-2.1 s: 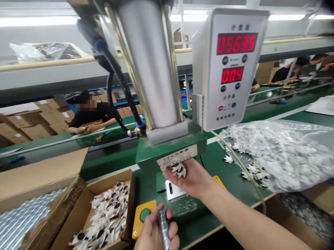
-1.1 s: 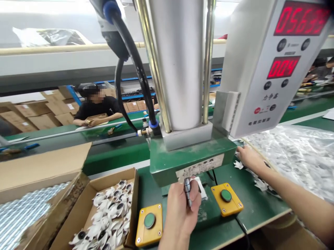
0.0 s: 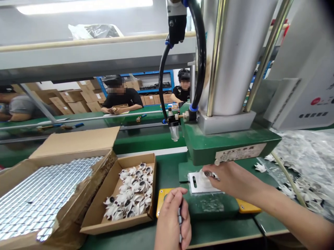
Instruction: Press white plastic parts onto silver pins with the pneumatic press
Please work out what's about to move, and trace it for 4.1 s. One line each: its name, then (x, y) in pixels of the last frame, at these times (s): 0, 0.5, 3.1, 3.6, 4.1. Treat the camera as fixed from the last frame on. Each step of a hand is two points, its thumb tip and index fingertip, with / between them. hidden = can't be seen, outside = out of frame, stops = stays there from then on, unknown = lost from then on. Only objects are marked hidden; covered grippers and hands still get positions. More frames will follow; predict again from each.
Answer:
stack of silver pins: (180, 221) hidden hidden (196, 203) (211, 173)
left hand: (179, 189)/(185, 192) (176, 195)/(177, 195) unknown
right hand: (213, 175)/(204, 175) (225, 179)/(215, 169) (143, 158)/(144, 160) (253, 164)/(248, 165) (252, 153)/(253, 150)

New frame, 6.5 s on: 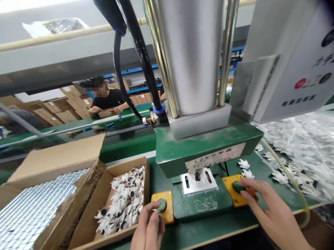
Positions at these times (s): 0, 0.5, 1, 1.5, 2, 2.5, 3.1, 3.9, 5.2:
stack of silver pins: hidden hidden (184, 204) (200, 176) (196, 202) (192, 231) hidden hidden hidden
white plastic part: (197, 174) (193, 167) hidden hidden hidden hidden hidden hidden hidden
white plastic part: (244, 165) (244, 165) (242, 166) (241, 166) (211, 201) (205, 182) (196, 174) (198, 174) (240, 191)
right hand: (246, 195)/(242, 184) (194, 152)/(191, 156) (222, 159)/(219, 162) (242, 164)/(241, 164) (225, 217)/(211, 204) (210, 188)/(211, 196) (203, 175)/(202, 185) (243, 193)/(239, 187) (221, 169)/(218, 169)

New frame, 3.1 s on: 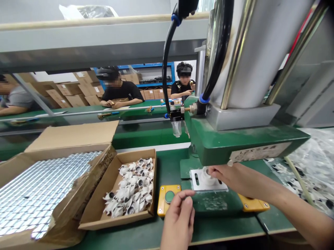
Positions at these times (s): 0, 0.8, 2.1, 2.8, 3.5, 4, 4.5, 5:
white plastic part: (207, 172) (207, 173) (249, 196) hidden hidden hidden (267, 206) (262, 202)
left hand: (190, 194)/(194, 194) (170, 201)/(171, 196) unknown
right hand: (217, 173)/(215, 182) (254, 197)/(248, 191) (237, 169)/(232, 169) (256, 161)/(255, 151) (210, 179)/(205, 170) (252, 192)/(245, 174) (254, 199)/(245, 185) (257, 205)/(250, 188)

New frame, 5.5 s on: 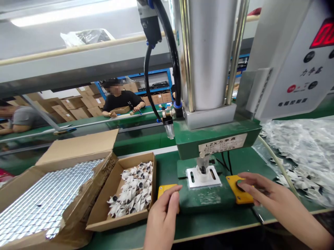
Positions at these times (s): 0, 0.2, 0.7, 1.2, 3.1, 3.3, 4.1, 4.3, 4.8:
white plastic part: (251, 191) (249, 190) (210, 171) (185, 199) hidden hidden hidden hidden hidden
white plastic part: (202, 167) (202, 167) (203, 161) (176, 183) hidden hidden hidden hidden hidden
white plastic part: hidden hidden hidden hidden (219, 208) (216, 208) (205, 169) (206, 169) hidden
left hand: (176, 191)/(180, 189) (175, 176)/(181, 174) (184, 175)/(189, 176) (167, 206)/(185, 220) (221, 209)/(216, 200) (212, 208)/(212, 201) (185, 188)/(186, 184) (185, 190)/(185, 187) (189, 194)/(191, 192)
right hand: (245, 186)/(239, 177) (241, 173)/(232, 167) (200, 159)/(197, 164) (170, 188)/(169, 179) unknown

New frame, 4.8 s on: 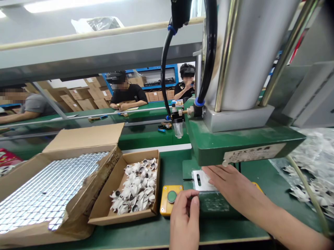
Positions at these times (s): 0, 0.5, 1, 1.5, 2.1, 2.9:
white plastic part: hidden hidden hidden (213, 171) (213, 171) (222, 173)
left hand: (196, 197)/(198, 195) (197, 198)/(199, 197) (198, 199)/(202, 198) (171, 205)/(171, 195) (179, 201)/(178, 188) (189, 171)/(186, 168)
right hand: (213, 182)/(204, 171) (216, 177)/(208, 175) (210, 191)/(204, 172) (261, 206)/(254, 188) (256, 206)/(252, 190) (220, 175)/(219, 176)

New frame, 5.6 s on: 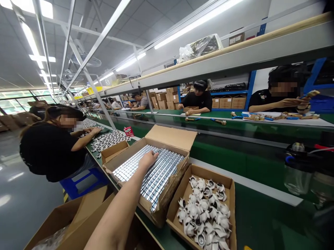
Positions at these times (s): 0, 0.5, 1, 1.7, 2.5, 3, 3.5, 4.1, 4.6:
stack of silver pins: hidden (162, 173) hidden hidden hidden outside outside hidden hidden
left hand: (157, 155)/(154, 154) (164, 159)/(174, 164) unknown

